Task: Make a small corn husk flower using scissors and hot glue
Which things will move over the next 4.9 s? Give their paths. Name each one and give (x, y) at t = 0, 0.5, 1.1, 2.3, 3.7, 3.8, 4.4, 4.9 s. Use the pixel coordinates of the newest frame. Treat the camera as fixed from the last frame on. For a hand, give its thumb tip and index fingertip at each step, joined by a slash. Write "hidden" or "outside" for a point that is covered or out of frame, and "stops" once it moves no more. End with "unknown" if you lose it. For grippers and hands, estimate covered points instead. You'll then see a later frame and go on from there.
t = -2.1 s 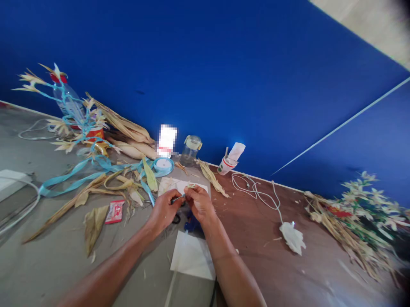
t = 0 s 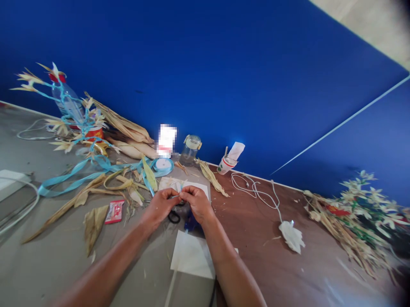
left hand: (183, 197)/(181, 200) (183, 197)/(182, 200) (184, 197)/(182, 201) (183, 201)/(179, 204) (183, 205)/(182, 207) (181, 205)/(181, 206) (178, 192)/(174, 197) (182, 196)/(177, 200)
right hand: (180, 194)/(182, 194) (182, 191)/(184, 191) (185, 189)/(185, 188) (186, 188)/(183, 189) (182, 191)/(189, 195) stops

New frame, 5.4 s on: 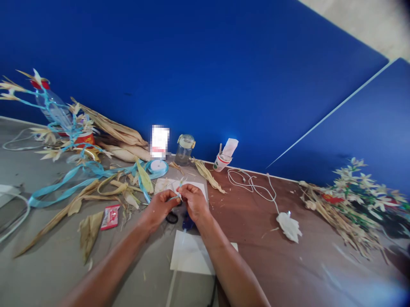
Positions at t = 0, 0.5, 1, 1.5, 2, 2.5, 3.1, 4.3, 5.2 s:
corn husk flower stem with blue ribbon: (179, 194) (177, 194) (170, 190) (167, 192) (166, 189) (172, 192) (174, 193) (163, 193) (162, 193)
blue hot glue gun: (188, 223) (188, 223) (188, 223) (188, 223) (188, 223) (188, 223) (188, 223) (192, 217) (195, 206)
left hand: (182, 199)/(178, 202) (180, 197)/(176, 198) (174, 192)/(170, 194) (169, 190)/(164, 192) (173, 192)/(169, 191) (174, 193)/(172, 193) (174, 191)/(174, 193) (170, 187)/(167, 191) (167, 186)/(165, 190)
right hand: (179, 188)/(181, 192) (178, 188)/(181, 192) (177, 188)/(177, 183) (173, 195)/(170, 195) (199, 216)/(198, 209) (175, 194)/(173, 196) (179, 191)/(180, 195) (199, 231)/(202, 217) (191, 217)/(192, 213)

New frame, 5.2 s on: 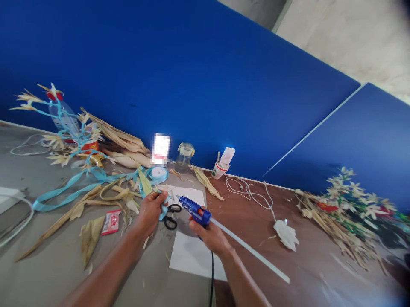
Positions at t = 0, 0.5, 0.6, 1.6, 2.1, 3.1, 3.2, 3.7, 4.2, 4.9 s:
corn husk flower stem with blue ribbon: (164, 198) (166, 199) (166, 199) (167, 198) (167, 198) (167, 198) (167, 198) (165, 198) (165, 199) (172, 199)
blue hot glue gun: (195, 211) (188, 213) (188, 214) (188, 214) (188, 215) (188, 215) (188, 215) (195, 215) (191, 225) (189, 227)
right hand: (191, 222)/(192, 218) (182, 224)/(189, 216) (182, 224)/(188, 217) (182, 223)/(187, 223) (182, 224)/(187, 226) (181, 224)/(188, 228) (182, 225)/(189, 228) (197, 223)/(199, 219) (201, 220)/(196, 209) (176, 201)/(174, 197)

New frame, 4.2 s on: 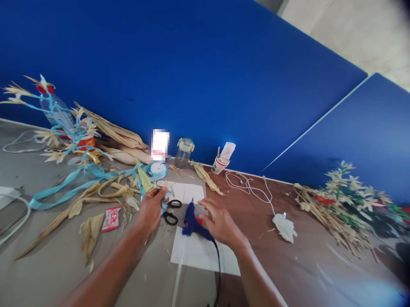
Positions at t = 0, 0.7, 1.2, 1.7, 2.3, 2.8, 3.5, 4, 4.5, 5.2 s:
corn husk flower stem with blue ribbon: (165, 195) (172, 196) (174, 197) (174, 202) (176, 200) (179, 199) stops
left hand: (170, 187)/(167, 191) (174, 191)/(172, 194) (176, 191)/(173, 197) (182, 201)/(180, 202) (176, 194)/(177, 200) (180, 199)/(179, 201) (180, 199)/(180, 193) (177, 196)/(178, 194) (179, 197)/(181, 192) (178, 195)/(178, 194)
right hand: (201, 215)/(196, 205) (176, 198)/(174, 194) (180, 197)/(176, 199) (179, 199)/(178, 194) (186, 202)/(185, 187) (183, 194)/(187, 182) (184, 194)/(183, 197) (181, 198)/(179, 201) stops

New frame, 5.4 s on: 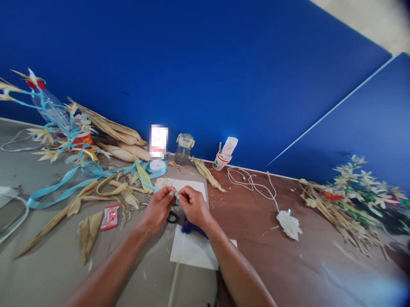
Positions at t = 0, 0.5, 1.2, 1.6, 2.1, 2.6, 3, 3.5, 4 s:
corn husk flower stem with blue ribbon: (176, 195) (175, 195) (175, 194) (175, 194) (175, 192) (161, 197) stops
left hand: (178, 193)/(176, 193) (179, 193)/(177, 193) (172, 188)/(177, 186) (176, 192)/(176, 191) (173, 190)/(172, 189) (166, 186)/(163, 184) (161, 185)/(159, 180) stops
right hand: (180, 196)/(178, 200) (180, 196)/(177, 200) (180, 194)/(177, 197) (178, 196)/(176, 199) (181, 192)/(178, 185) (184, 192)/(186, 195) (174, 203)/(175, 194) (172, 213)/(170, 202) (176, 211)/(175, 206)

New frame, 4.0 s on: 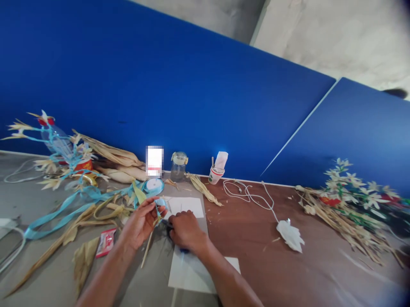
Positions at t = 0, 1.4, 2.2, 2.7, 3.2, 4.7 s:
black-handled scissors: (170, 228) (176, 215) (173, 216) (169, 218) (165, 218) (160, 216)
right hand: (173, 230)/(172, 225) (178, 221)/(170, 220) (176, 221)/(168, 221) (165, 222)/(162, 220) (160, 221)/(157, 221) (162, 221)/(162, 227)

